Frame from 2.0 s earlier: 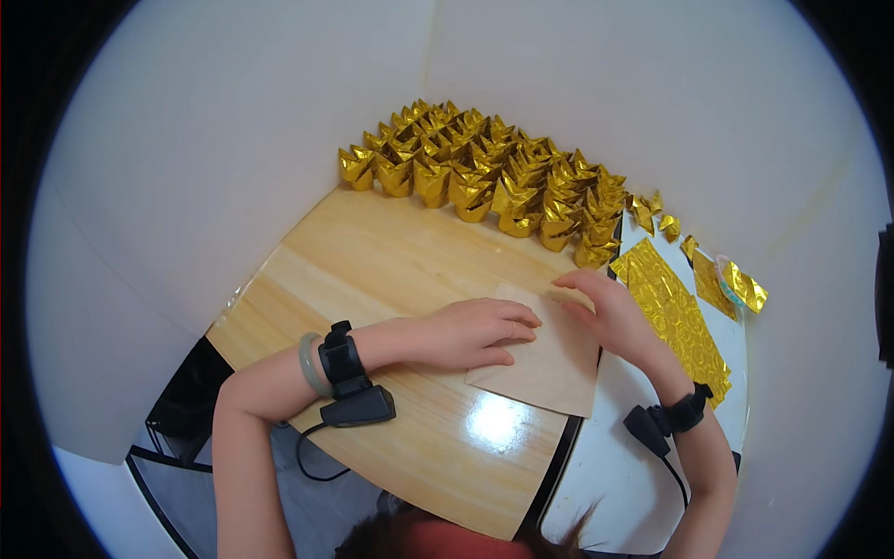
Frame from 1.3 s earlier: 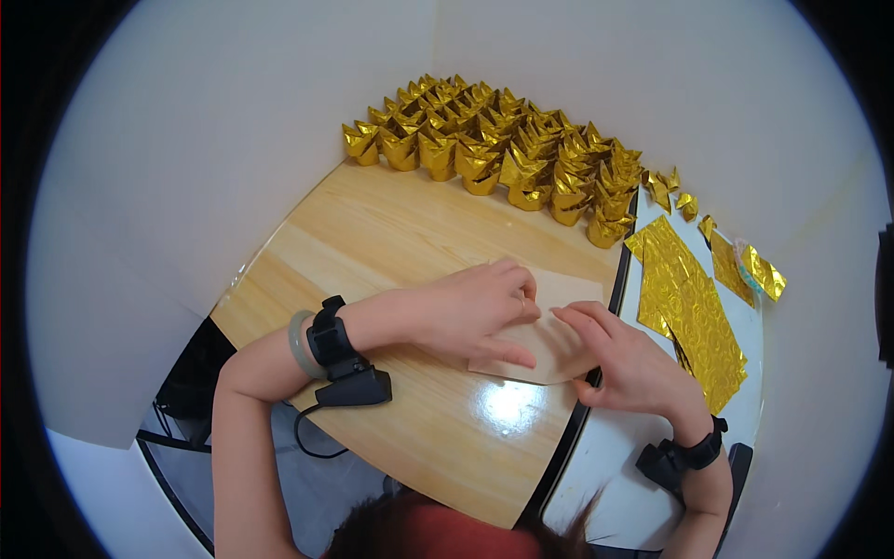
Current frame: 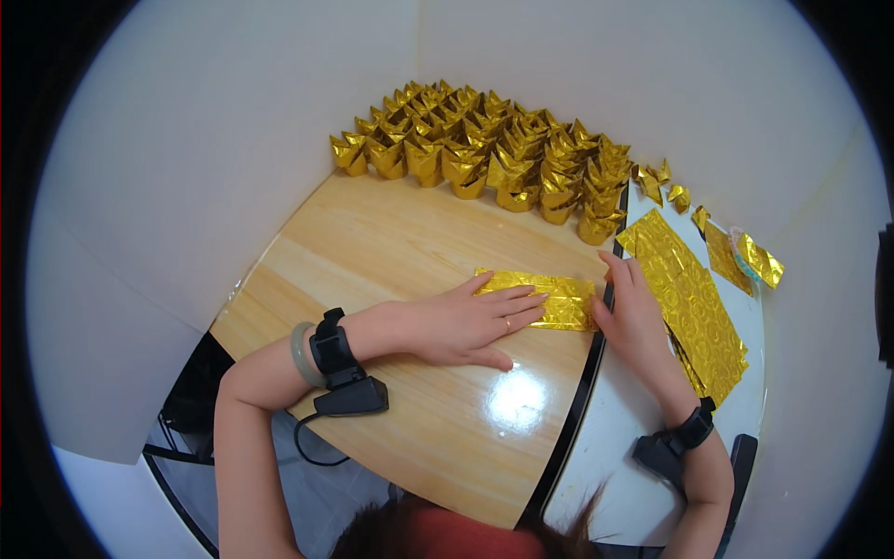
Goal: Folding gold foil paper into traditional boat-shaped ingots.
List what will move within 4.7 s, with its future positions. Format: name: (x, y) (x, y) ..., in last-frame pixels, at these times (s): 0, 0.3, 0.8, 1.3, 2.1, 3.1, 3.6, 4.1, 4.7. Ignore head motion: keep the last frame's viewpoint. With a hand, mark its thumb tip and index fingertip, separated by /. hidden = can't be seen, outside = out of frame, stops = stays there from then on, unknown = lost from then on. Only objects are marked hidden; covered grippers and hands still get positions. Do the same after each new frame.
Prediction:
left hand: (509, 368)/(538, 319) (505, 382)/(543, 320) (487, 382)/(532, 314) (491, 328)/(519, 321) (499, 337)/(516, 330) (513, 328)/(509, 316) (510, 325)/(509, 314) (506, 330)/(526, 330) (504, 330)/(518, 319)
right hand: (591, 301)/(601, 255) (536, 387)/(551, 300) (556, 369)/(586, 287) (592, 337)/(569, 304) (575, 360)/(553, 324) (561, 336)/(556, 304) (538, 378)/(532, 317) (558, 413)/(566, 312) (538, 407)/(529, 333)

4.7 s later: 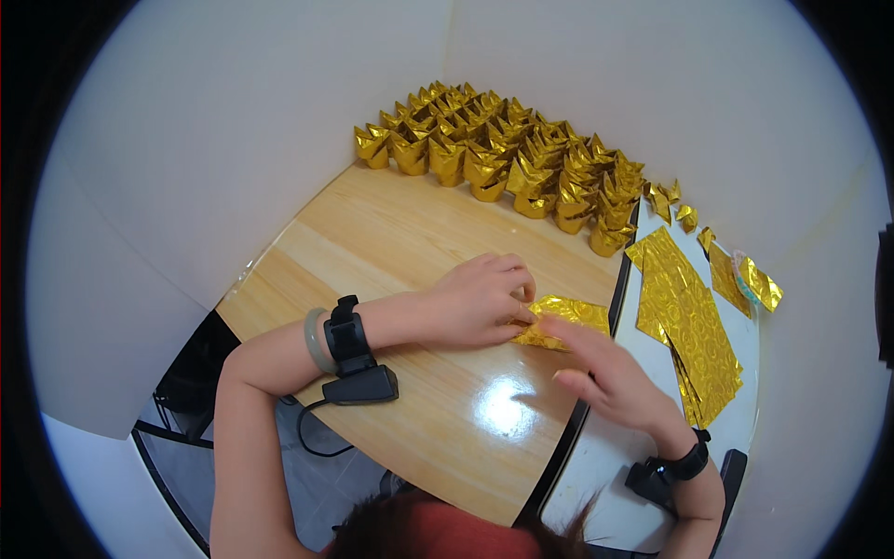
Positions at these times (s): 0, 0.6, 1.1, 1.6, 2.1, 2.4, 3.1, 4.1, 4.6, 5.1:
gold foil paper sheet: (550, 316) (534, 321) (538, 319) (544, 320) (547, 319) (542, 319) (551, 306) (541, 313) (529, 307) (533, 310)
left hand: (515, 331)/(529, 323) (488, 323)/(505, 314) (509, 334)/(508, 319) (512, 344)/(515, 337) (518, 339)/(548, 345) (513, 333)/(542, 321) (513, 302)/(514, 287) (506, 321)/(536, 285) (504, 323)/(531, 281) (509, 331)/(515, 306)
right hand: (546, 408)/(541, 337) (574, 371)/(568, 317) (585, 351)/(567, 314) (587, 343)/(578, 322) (559, 323)/(569, 291) (568, 326)/(578, 302) (585, 316)/(591, 306) (550, 402)/(588, 313) (551, 351)/(560, 311) (546, 345)/(556, 318)

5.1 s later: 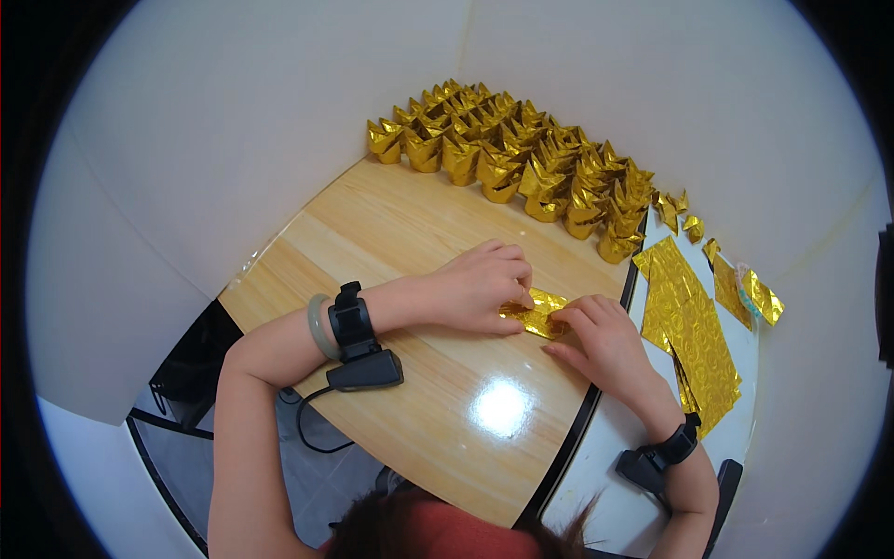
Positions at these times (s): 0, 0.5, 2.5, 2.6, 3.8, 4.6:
gold foil paper sheet: (539, 313) (545, 322) (540, 339) (540, 339) (536, 330) (531, 331)
left hand: (514, 334)/(522, 309) (524, 317)/(517, 311) (524, 335)/(527, 312) (524, 336)/(527, 313) (531, 315)/(534, 306) (529, 312)/(524, 309)
right hand: (551, 349)/(562, 322) (565, 328)/(564, 316) (565, 379)/(561, 343) (567, 377)/(562, 342) (554, 334)/(556, 308) (536, 406)/(550, 331)

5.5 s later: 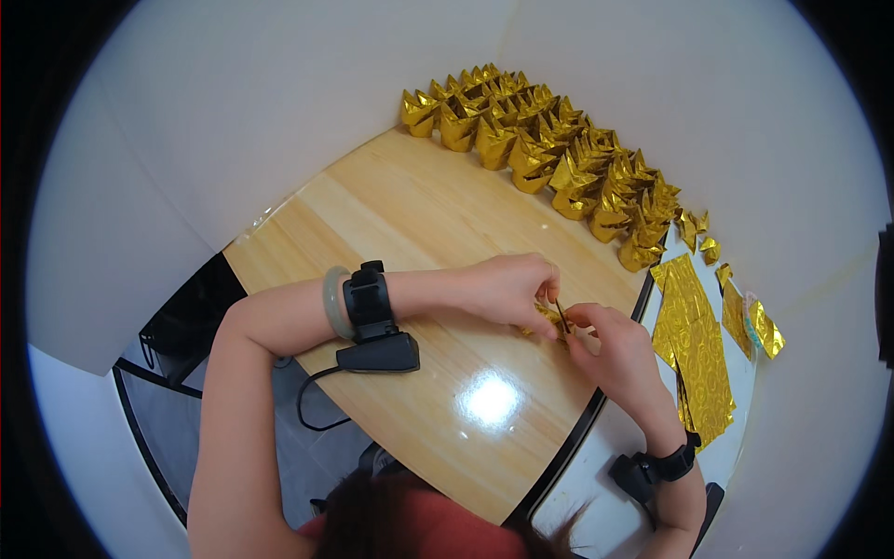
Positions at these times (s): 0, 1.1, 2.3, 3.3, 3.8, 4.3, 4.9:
gold foil paper sheet: (555, 320) (552, 321) (561, 324) (563, 338) (549, 337) stops
left hand: (545, 328)/(545, 301) (546, 325)/(548, 314) (537, 307)/(548, 309) (527, 339)/(553, 331) (529, 334)/(542, 324) (525, 331)/(536, 325) (525, 330)/(544, 318)
right hand: (573, 339)/(574, 315) (567, 337)/(571, 321) (591, 337)/(572, 316) (589, 339)/(596, 309) (568, 352)/(565, 324) (568, 357)/(566, 329) (580, 347)/(577, 333)

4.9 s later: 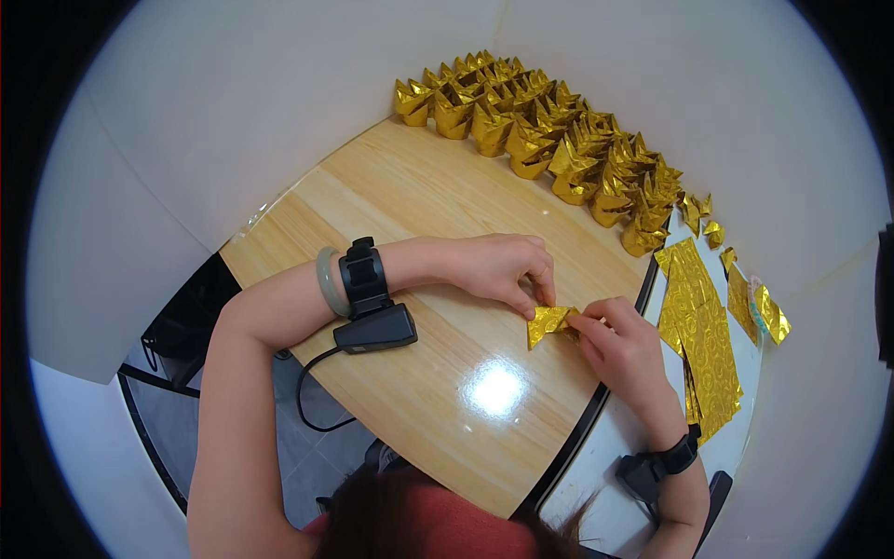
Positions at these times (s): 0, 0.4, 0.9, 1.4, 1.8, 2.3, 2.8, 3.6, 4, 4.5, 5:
gold foil paper sheet: (550, 321) (547, 319) (565, 304) (579, 307) (581, 295) (573, 294) (593, 289) (602, 300) (599, 344) (575, 345) (572, 342)
left hand: (525, 319)/(544, 306) (527, 318)/(547, 305) (555, 314)/(558, 302) (572, 311)/(571, 300) (569, 289)/(567, 275) (564, 284)/(558, 276) (573, 280)/(573, 267) (574, 275)/(577, 264) (562, 329)/(577, 318) (538, 337)/(551, 334) (543, 342)/(558, 328)
right hand: (583, 335)/(579, 321) (562, 337)/(573, 308) (571, 315)/(575, 309) (589, 296)/(579, 309) (584, 302)/(580, 313) (583, 300)/(568, 302) (605, 290)/(581, 278) (619, 292)/(588, 283) (593, 303)/(574, 295) (586, 367)/(591, 343) (583, 364)/(584, 339)

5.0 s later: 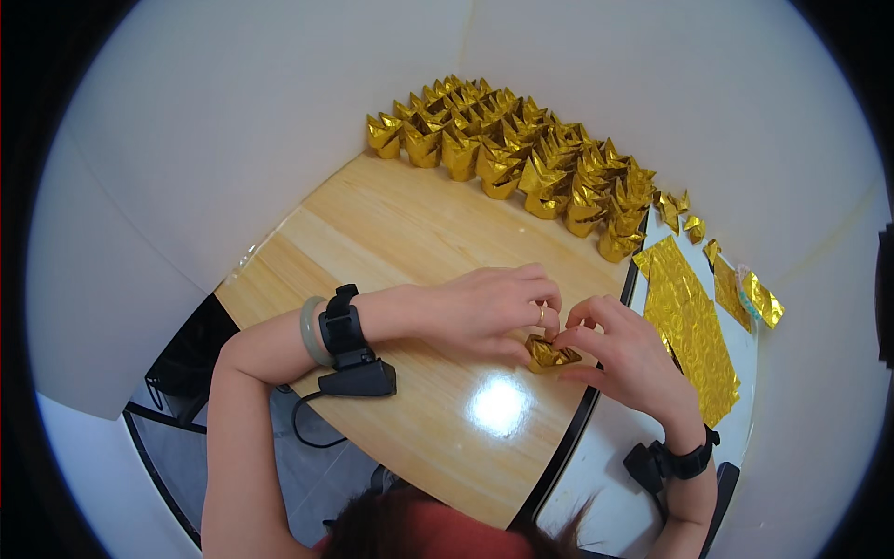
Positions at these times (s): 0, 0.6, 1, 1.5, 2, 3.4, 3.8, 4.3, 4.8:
gold foil paper sheet: (550, 355) (549, 355) (633, 245) (626, 225) stops
gold foil paper sheet: (690, 321) (690, 321) (690, 321) (690, 321) (690, 321) (714, 329) (741, 302) (562, 356) (549, 309)
left hand: (526, 357)/(540, 342) (521, 362)/(538, 345) (541, 317)/(564, 281) (528, 345)/(540, 330) (527, 348)/(534, 337) (524, 349)/(531, 338) (545, 332)/(567, 318) (524, 366)/(557, 330) (515, 354)/(537, 277)
right hand: (568, 375)/(566, 350) (575, 369)/(574, 358) (655, 257)/(655, 253) (641, 234)/(640, 228) (658, 315)/(688, 293) (713, 366)/(711, 354) (739, 313)/(738, 283) (578, 316)/(575, 275) (561, 367)/(590, 290)

